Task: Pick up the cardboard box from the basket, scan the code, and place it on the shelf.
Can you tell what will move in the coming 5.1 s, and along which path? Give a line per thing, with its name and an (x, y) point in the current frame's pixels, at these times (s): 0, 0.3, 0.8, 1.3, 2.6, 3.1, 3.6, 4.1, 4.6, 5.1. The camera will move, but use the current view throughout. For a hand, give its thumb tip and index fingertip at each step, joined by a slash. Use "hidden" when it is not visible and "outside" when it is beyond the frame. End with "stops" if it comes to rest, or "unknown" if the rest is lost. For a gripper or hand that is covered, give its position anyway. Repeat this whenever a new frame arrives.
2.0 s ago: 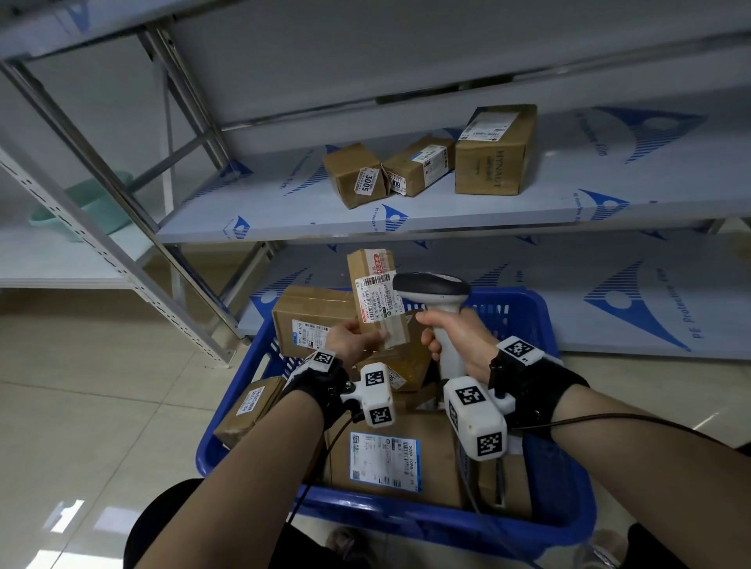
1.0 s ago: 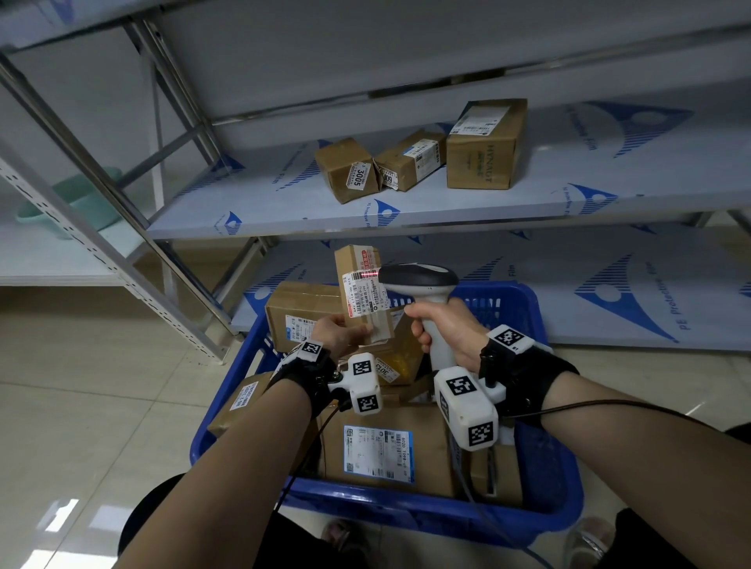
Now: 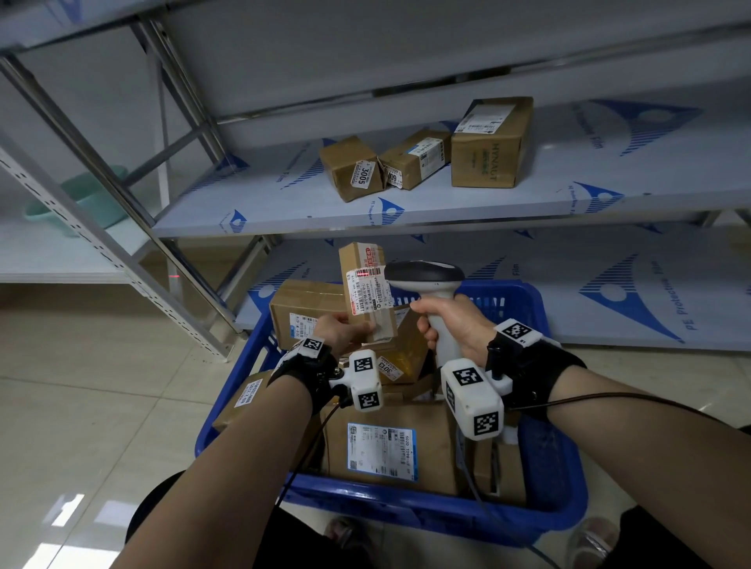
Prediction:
handheld barcode scanner: (433, 291) (439, 292) (463, 283) (476, 269) (494, 297) (498, 280) (496, 277) (502, 268) (498, 268) (480, 279)
long slim cardboard box: (367, 292) (372, 291) (382, 289) (399, 303) (438, 292) (423, 295) (421, 292) (423, 290) (417, 280) (391, 281)
left hand: (375, 325)/(366, 323) (375, 324)/(364, 321) (370, 311)/(370, 319) (364, 315)/(385, 330) (415, 279)/(428, 280) (370, 260)/(381, 279) (377, 267)/(377, 279) (381, 278)/(380, 289) (371, 271)/(373, 300) (369, 308)/(349, 284)
right hand: (411, 306)/(414, 315) (416, 304)/(416, 312) (439, 291)/(440, 296) (448, 276)/(452, 278) (473, 302)/(480, 316) (475, 290)/(478, 299) (481, 272)/(486, 292) (477, 256)/(487, 284) (475, 259)/(476, 278) (455, 286)/(455, 290)

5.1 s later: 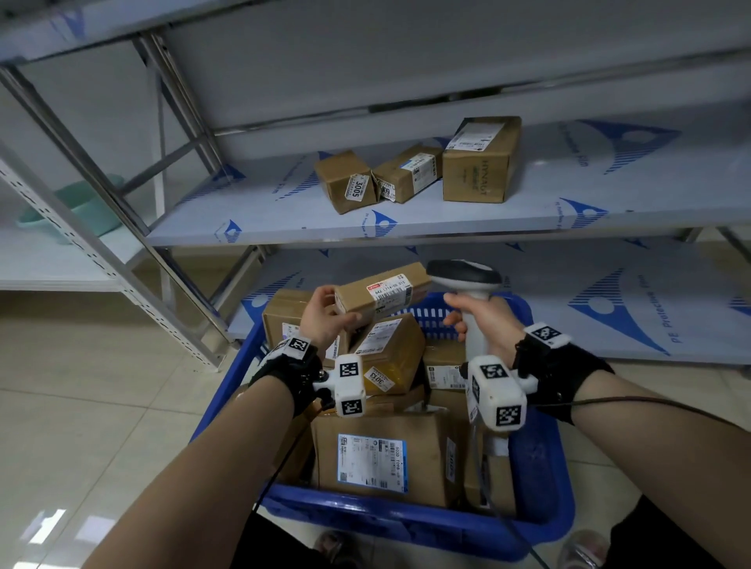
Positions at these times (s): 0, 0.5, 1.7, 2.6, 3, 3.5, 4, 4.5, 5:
handheld barcode scanner: (469, 291) (437, 305) (432, 302) (481, 203) (486, 210) (485, 242) (478, 324) (466, 332) (475, 327)
long slim cardboard box: (383, 292) (376, 283) (373, 271) (410, 179) (426, 173) stops
yellow-taped cardboard box labeled 3013: (388, 354) (388, 354) (388, 354) (388, 354) (388, 354) (388, 354) (397, 349) (394, 350) (416, 348)
left hand: (360, 319)/(341, 295) (352, 315)/(334, 290) (344, 299)/(328, 269) (407, 189)/(377, 187) (423, 194)/(410, 192) (410, 226)/(414, 224) (394, 340)/(388, 343) (405, 342)/(371, 350) (421, 351)/(391, 331)
right hand: (445, 298)/(445, 302) (420, 321)/(421, 330) (417, 320)/(420, 330) (459, 214)/(461, 216) (465, 221)/(466, 225) (464, 253)/(468, 262) (460, 338)/(462, 343) (451, 343)/(453, 349) (456, 334)/(458, 341)

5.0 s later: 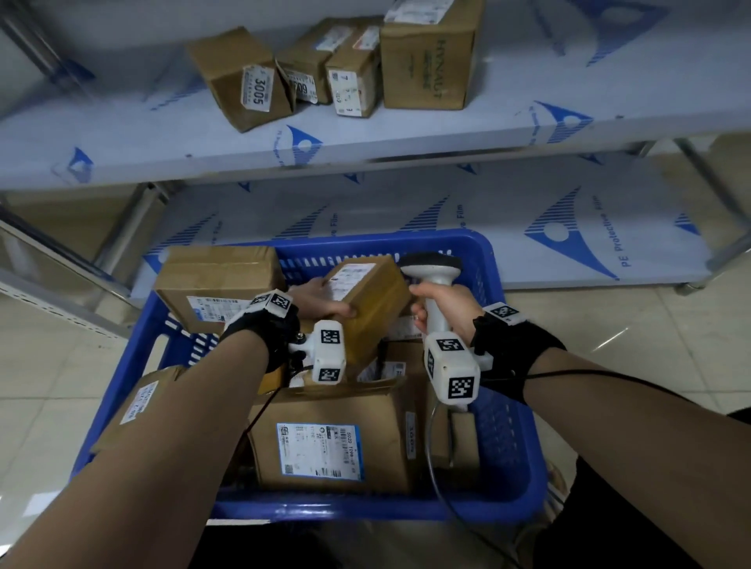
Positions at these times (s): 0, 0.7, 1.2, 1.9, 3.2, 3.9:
handheld barcode scanner: (432, 280) (471, 243) (428, 240) (383, 265) (392, 269) (395, 270)
yellow-taped cardboard box labeled 3013: (363, 303) (379, 268) (368, 340) (312, 268) (316, 259) (318, 260)
left hand: (367, 313)/(331, 287) (344, 319)/(331, 219) (322, 298)/(331, 292) (278, 245)/(265, 236) (284, 230)/(271, 227) (287, 231)/(271, 229)
right hand: (409, 291)/(412, 299) (437, 222)/(447, 254) (399, 246)/(411, 258) (359, 288)/(367, 299) (372, 301)/(371, 307) (373, 298)/(374, 303)

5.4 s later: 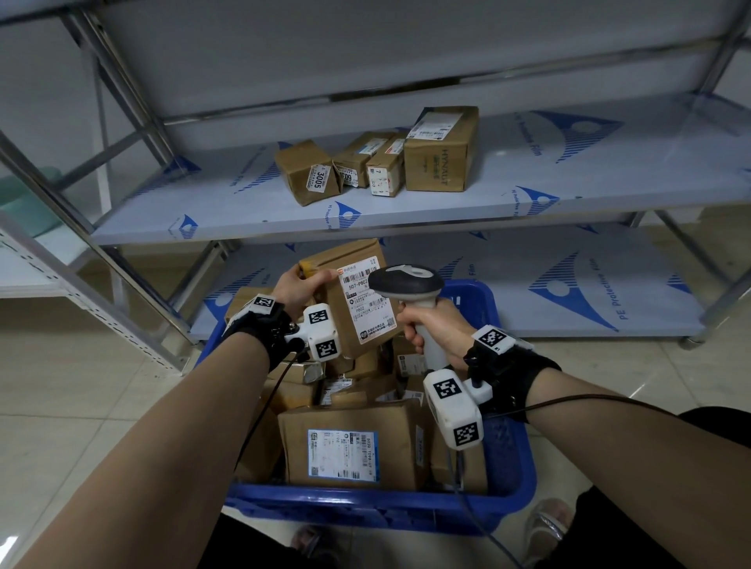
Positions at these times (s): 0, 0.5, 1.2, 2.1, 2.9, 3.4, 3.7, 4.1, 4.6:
handheld barcode scanner: (413, 296) (410, 294) (426, 273) (418, 290) (432, 260) (444, 181) (443, 174) (437, 188) (437, 294)
yellow-taped cardboard box labeled 3013: (352, 296) (349, 294) (360, 266) (348, 260) (360, 247) (354, 139) (358, 124) (357, 130) (357, 130)
left hand: (334, 271)/(323, 271) (329, 270)/(318, 271) (352, 283)/(339, 278) (342, 295)/(314, 267) (343, 277)/(328, 252) (336, 140)/(336, 157) (346, 127)/(345, 142) (352, 181)/(355, 177) (344, 340)/(335, 346)
right hand: (398, 318)/(398, 322) (397, 318)/(400, 325) (399, 288)/(408, 286) (398, 307)/(399, 313) (407, 271)/(411, 272) (419, 189)/(426, 190) (419, 183)/(428, 185) (416, 200)/(421, 205) (421, 308)/(424, 314)

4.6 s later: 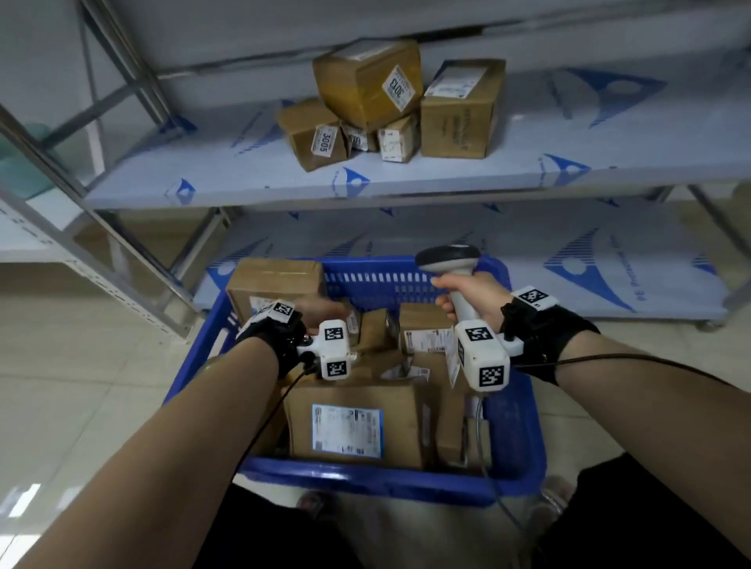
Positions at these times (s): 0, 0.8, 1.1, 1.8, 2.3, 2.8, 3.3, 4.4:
handheld barcode scanner: (452, 271) (443, 300) (481, 283) (490, 260) (459, 248) (462, 247) (461, 244) (459, 251)
large cardboard box with blue-edged label, 3004: (354, 425) (375, 356) (397, 324) (399, 302) (384, 320) (393, 278) (390, 276) (387, 285)
left hand: (350, 316)/(341, 322) (336, 309)/(321, 325) (363, 287)/(357, 296) (367, 264)/(343, 245) (345, 311)/(331, 294) (352, 304)/(354, 307) (361, 305)/(359, 310) (375, 305)/(342, 241)
right hand: (433, 286)/(437, 293) (425, 311)/(442, 313) (459, 290)/(478, 299) (460, 270)/(478, 274) (434, 260)/(455, 260) (429, 257)/(445, 257) (424, 256)/(436, 258) (430, 269)/(438, 265)

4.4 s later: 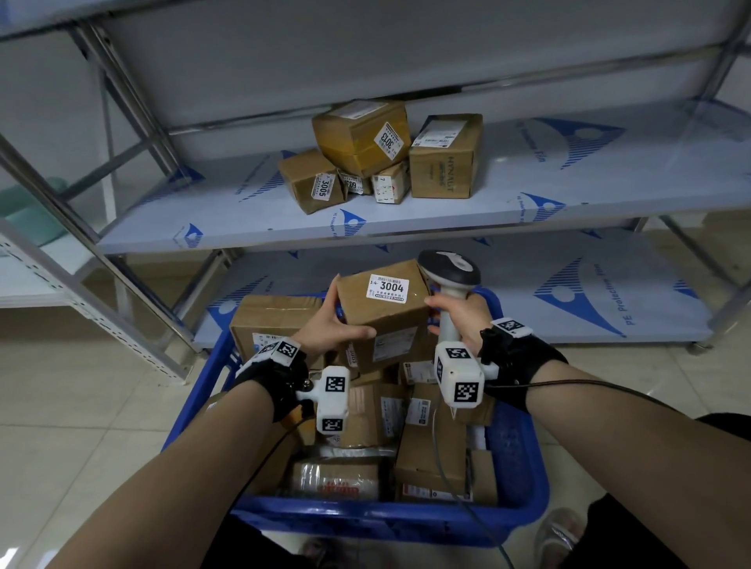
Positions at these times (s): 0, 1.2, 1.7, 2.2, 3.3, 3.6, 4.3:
handheld barcode scanner: (451, 283) (412, 280) (415, 279) (439, 235) (383, 221) (383, 229) (430, 338)
large cardboard box with blue-edged label, 3004: (385, 317) (358, 267) (359, 268) (318, 237) (246, 182) (255, 188) (255, 188)
left hand: (375, 336)/(341, 276) (352, 308)/(324, 259) (354, 309)/(325, 259) (284, 221)/(250, 225) (275, 200)/(276, 202) (303, 223)/(301, 226) (371, 370)/(353, 374)
right hand: (424, 300)/(432, 296) (394, 299)/(397, 310) (395, 297)/(397, 306) (415, 248)/(415, 261) (366, 233)/(367, 241) (367, 244)/(368, 251) (420, 351)/(422, 355)

